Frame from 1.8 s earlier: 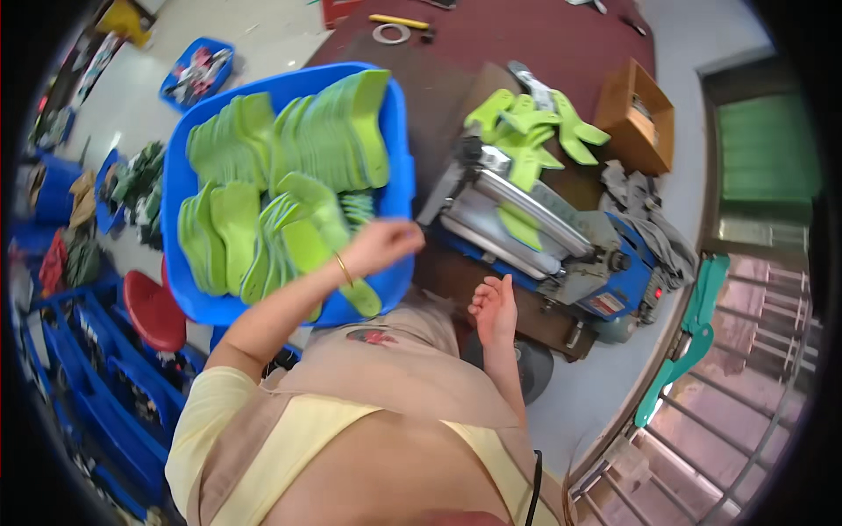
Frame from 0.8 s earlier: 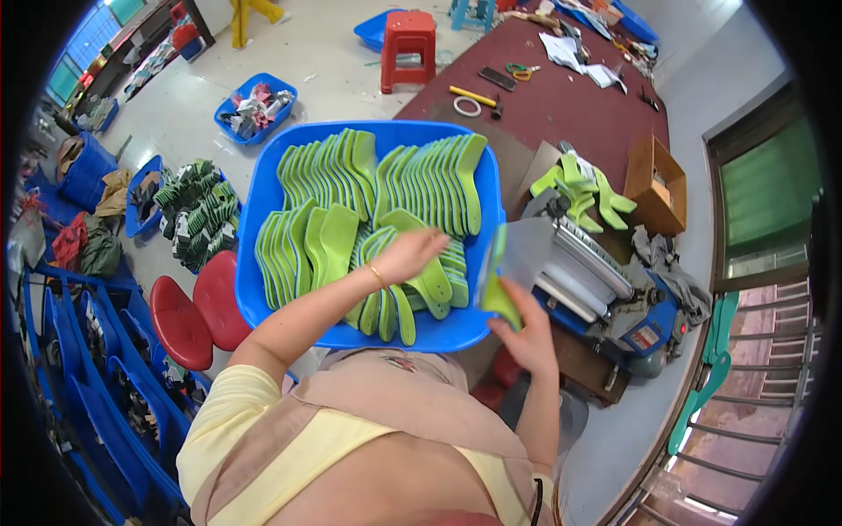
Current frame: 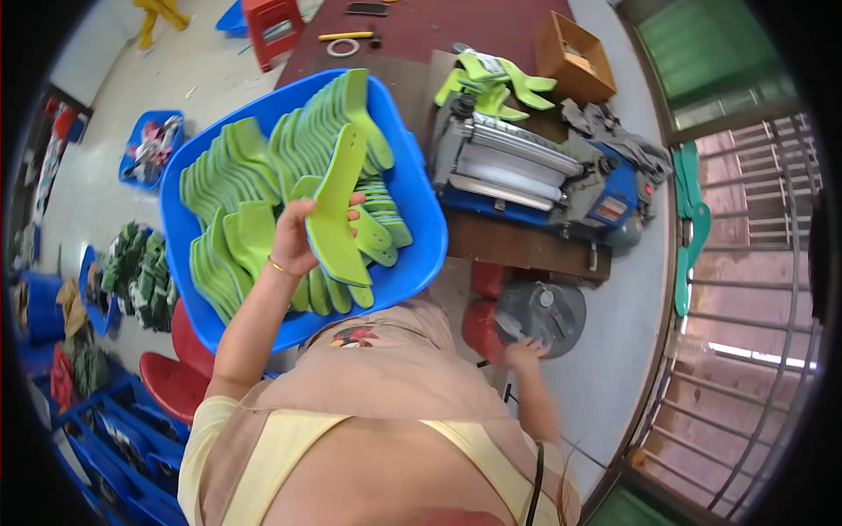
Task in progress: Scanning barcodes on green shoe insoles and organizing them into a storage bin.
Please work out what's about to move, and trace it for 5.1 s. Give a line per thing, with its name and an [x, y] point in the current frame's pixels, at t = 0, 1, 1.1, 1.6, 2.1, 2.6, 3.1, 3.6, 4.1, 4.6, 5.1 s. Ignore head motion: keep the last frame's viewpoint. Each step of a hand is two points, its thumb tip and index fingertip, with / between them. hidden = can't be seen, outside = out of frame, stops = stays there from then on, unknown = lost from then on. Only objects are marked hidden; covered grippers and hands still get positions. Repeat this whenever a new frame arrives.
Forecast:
green insole: [334, 210] [506, 179] [508, 171] [519, 116] hidden hidden hidden hidden hidden hidden hidden
clear plastic film: [510, 325] [495, 231] [499, 219] [402, 240] [153, 325] [175, 339] hidden hidden hidden hidden hidden
green insole: hidden hidden hidden hidden hidden [330, 253] [381, 227] [497, 227] [491, 186] [499, 128] hidden
green insole with printed back: hidden hidden hidden hidden hidden [367, 230] [399, 176] [399, 180] stops
white and grey printed insole: hidden hidden hidden hidden hidden hidden hidden hidden hidden [463, 90] [521, 95]
left hand: [311, 204]/[352, 191] [382, 243]/[388, 238] [394, 238]/[400, 233] [406, 281]/[407, 261] [141, 354]/[143, 324] [247, 274]/[258, 264] [348, 241]/[356, 196] [375, 229]/[376, 200] [346, 193]/[352, 193] [326, 211]/[327, 206] [321, 201]/[323, 198]
right hand: [503, 317]/[497, 319] [521, 206]/[511, 215] [527, 192]/[511, 203] [413, 256]/[394, 281] [371, 225]/[373, 219] [385, 226]/[373, 220] [430, 250]/[425, 243] [508, 256]/[496, 255] [508, 201]/[503, 222] [494, 95]/[498, 90] [578, 107]/[582, 100]

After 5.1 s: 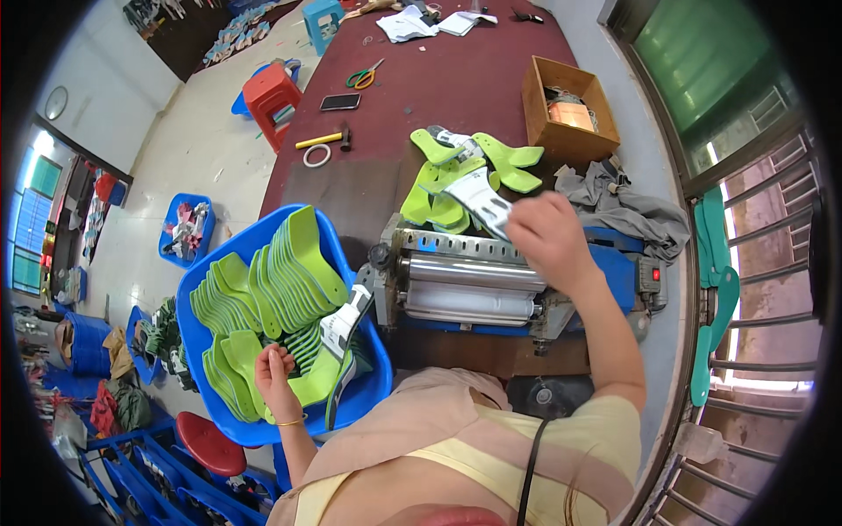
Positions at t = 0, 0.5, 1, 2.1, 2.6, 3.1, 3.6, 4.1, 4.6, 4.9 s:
green insole with printed back: [341, 327] [341, 327] [336, 302] [264, 321] stops
white and grey printed insole: [480, 200] [505, 124] [501, 112] stops
green insole: hidden hidden [320, 393] [318, 356] [384, 440] [365, 411] [458, 346] [461, 337] [449, 343] [451, 335]
left hand: [271, 352]/[276, 346] [298, 330]/[299, 324] [337, 330]/[315, 308] [250, 337]/[216, 320] [350, 400]/[346, 367] [316, 367]/[324, 366] [329, 385]/[342, 379] [300, 376]/[311, 374] [407, 380]/[427, 384] [436, 358]/[453, 365]
right hand: [516, 234]/[516, 228] [532, 182]/[545, 142] [380, 357]/[367, 337] [350, 376]/[350, 338] [389, 423]/[413, 373] [421, 441]/[420, 422] [470, 375]/[466, 367] [471, 364]/[472, 355] [461, 361]/[458, 350] [447, 366]/[449, 356]

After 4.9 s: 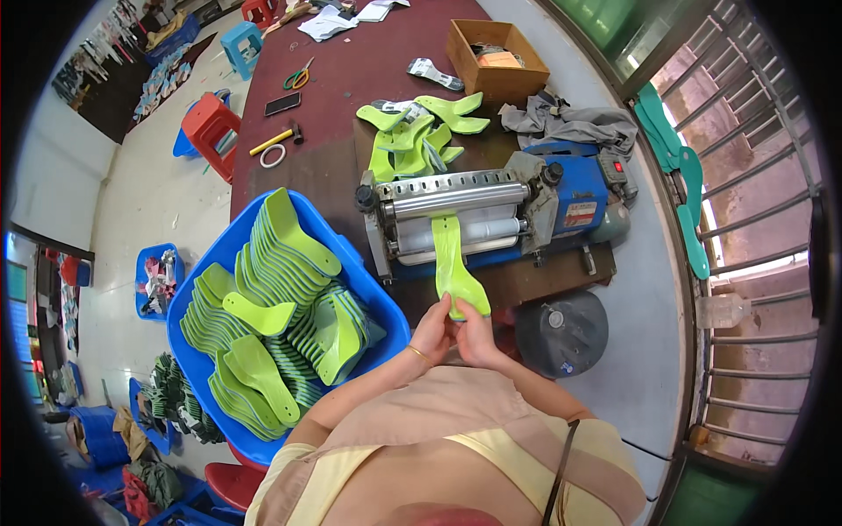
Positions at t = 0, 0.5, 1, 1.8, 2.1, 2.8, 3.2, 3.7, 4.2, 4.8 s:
green insole with printed back: [259, 314] [259, 314] [259, 314] [261, 316] [302, 301] [452, 282] [453, 244] [412, 176] [412, 176] hidden
green insole: [453, 267] [455, 274] [450, 218] hidden hidden hidden hidden hidden hidden hidden
left hand: [445, 296]/[463, 300] [449, 301]/[454, 309] [447, 271]/[463, 274] [271, 322]/[294, 332] [319, 318]/[334, 328] [455, 314]/[462, 328] [456, 280]/[467, 292] [460, 286]/[471, 292] [367, 350]/[398, 353] [317, 374]/[341, 347]
right hand: [458, 301]/[456, 293] [459, 305]/[454, 300] [453, 244]/[441, 250] [390, 347]/[388, 352] [381, 358]/[372, 368] [472, 313]/[457, 324] [470, 281]/[460, 295] [446, 264]/[443, 279] [342, 308]/[364, 292] [397, 377]/[413, 359]

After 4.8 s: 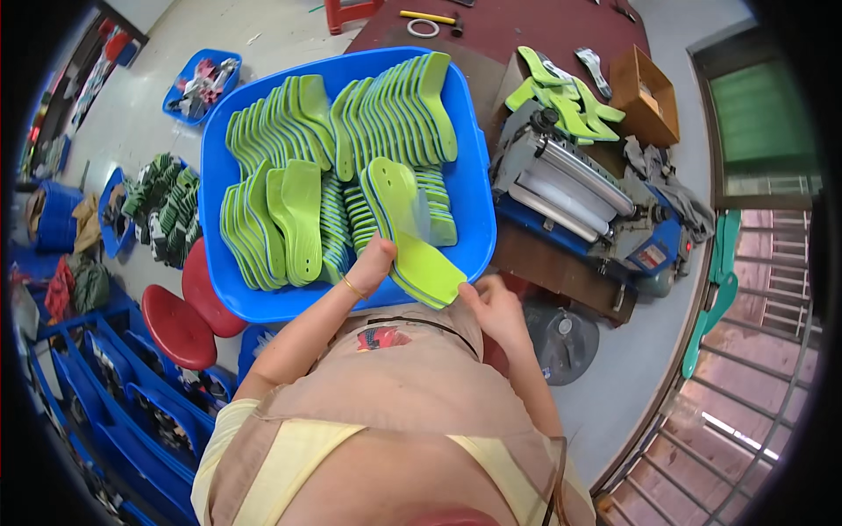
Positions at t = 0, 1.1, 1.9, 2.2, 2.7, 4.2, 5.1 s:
green insole with printed back: [410, 239] [533, 254] [579, 282] [584, 282] [613, 258] [583, 134] [583, 134]
green insole with printed back: hidden [428, 265] [437, 255] [441, 256] [353, 218] [394, 244] [462, 240]
green insole: hidden hidden [420, 205] [425, 204] [343, 196] [396, 198] [465, 193]
clear plastic film: hidden [508, 232] hidden hidden [623, 289] [593, 127] [593, 127]
left hand: [389, 241]/[412, 230] [424, 273]/[432, 252] [443, 263]/[442, 229] [444, 265]/[445, 228] [346, 226]/[356, 217] [392, 242]/[407, 226] [462, 233]/[470, 222]
right hand: [461, 289]/[475, 281] [474, 301]/[509, 271] [569, 278]/[574, 273] [577, 282]/[579, 274] [579, 293]/[603, 280] [529, 244]/[543, 242] [584, 257]/[581, 272]

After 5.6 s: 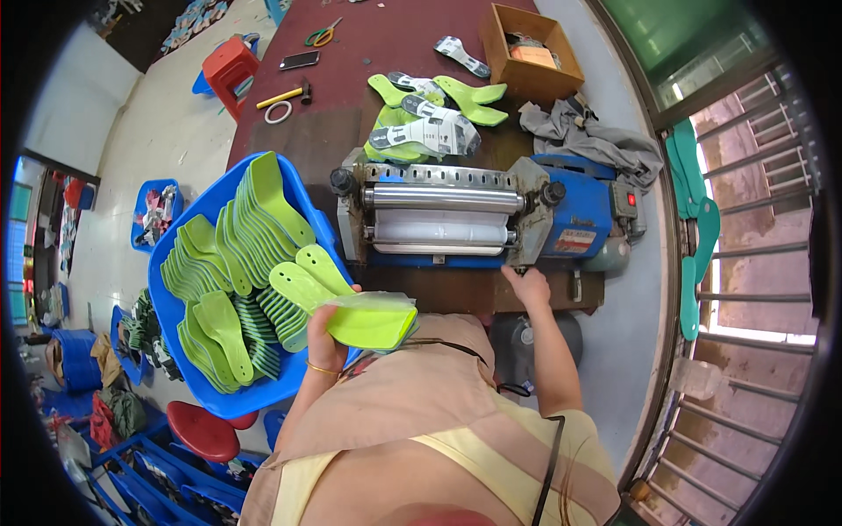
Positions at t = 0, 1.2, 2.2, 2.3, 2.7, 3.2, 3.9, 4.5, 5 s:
green insole with printed back: [342, 310] [259, 298] [272, 373] [269, 367] [307, 359] [346, 365] [424, 280] [425, 243] [390, 214]
green insole: [325, 271] [228, 271] [285, 335] [290, 340] [308, 357] [266, 356] [240, 368] [248, 379] [287, 363]
clear plastic film: [451, 131] [322, 122] [485, 396] hidden hidden hidden hidden hidden hidden
left hand: [330, 306]/[345, 287] [241, 312]/[282, 264] [286, 329]/[325, 325] [282, 325]/[319, 317] [324, 327]/[336, 307] [274, 325]/[284, 312] [242, 332]/[261, 315] [253, 341]/[277, 322] [296, 335]/[304, 301]
right hand: [505, 274]/[524, 283] [350, 179]/[323, 140] [469, 390]/[462, 377] [464, 394]/[459, 381] [331, 389]/[346, 344] [374, 362]/[361, 341] [452, 321]/[455, 307] [419, 266]/[422, 258] [334, 375]/[329, 363]

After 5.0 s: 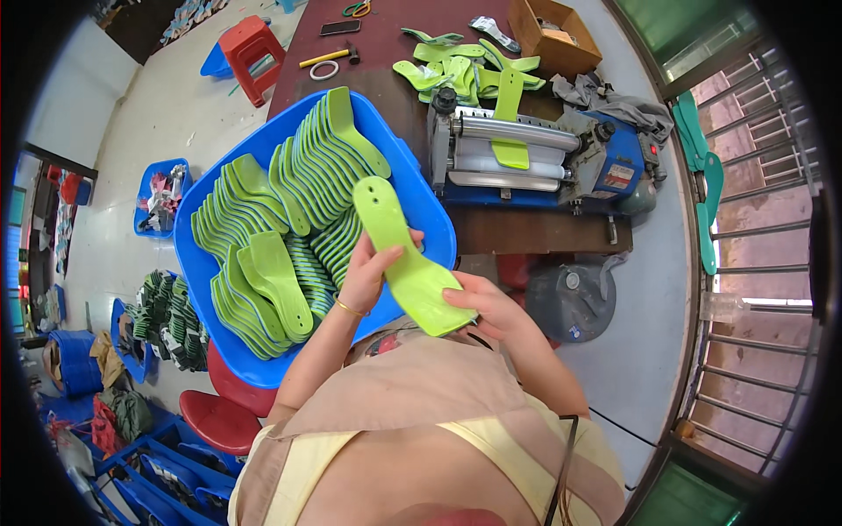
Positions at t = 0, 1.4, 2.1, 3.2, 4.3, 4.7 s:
green insole: [410, 263] [476, 110] hidden hidden hidden hidden
green insole: [279, 280] [280, 281] [263, 313] [454, 252] [502, 166] [491, 128]
green insole with printed back: hidden [280, 305] [219, 285] [300, 249] [317, 230] [388, 294]
left hand: [399, 248]/[401, 216] [267, 260]/[252, 239] [246, 313]/[236, 294] [276, 284]/[281, 245] [304, 272]/[337, 264] [356, 298]/[366, 287]
right hand: [445, 288]/[429, 284] [410, 245]/[407, 245] [279, 316]/[258, 275] [499, 205]/[491, 200] [522, 173]/[488, 190] [439, 213]/[412, 266]

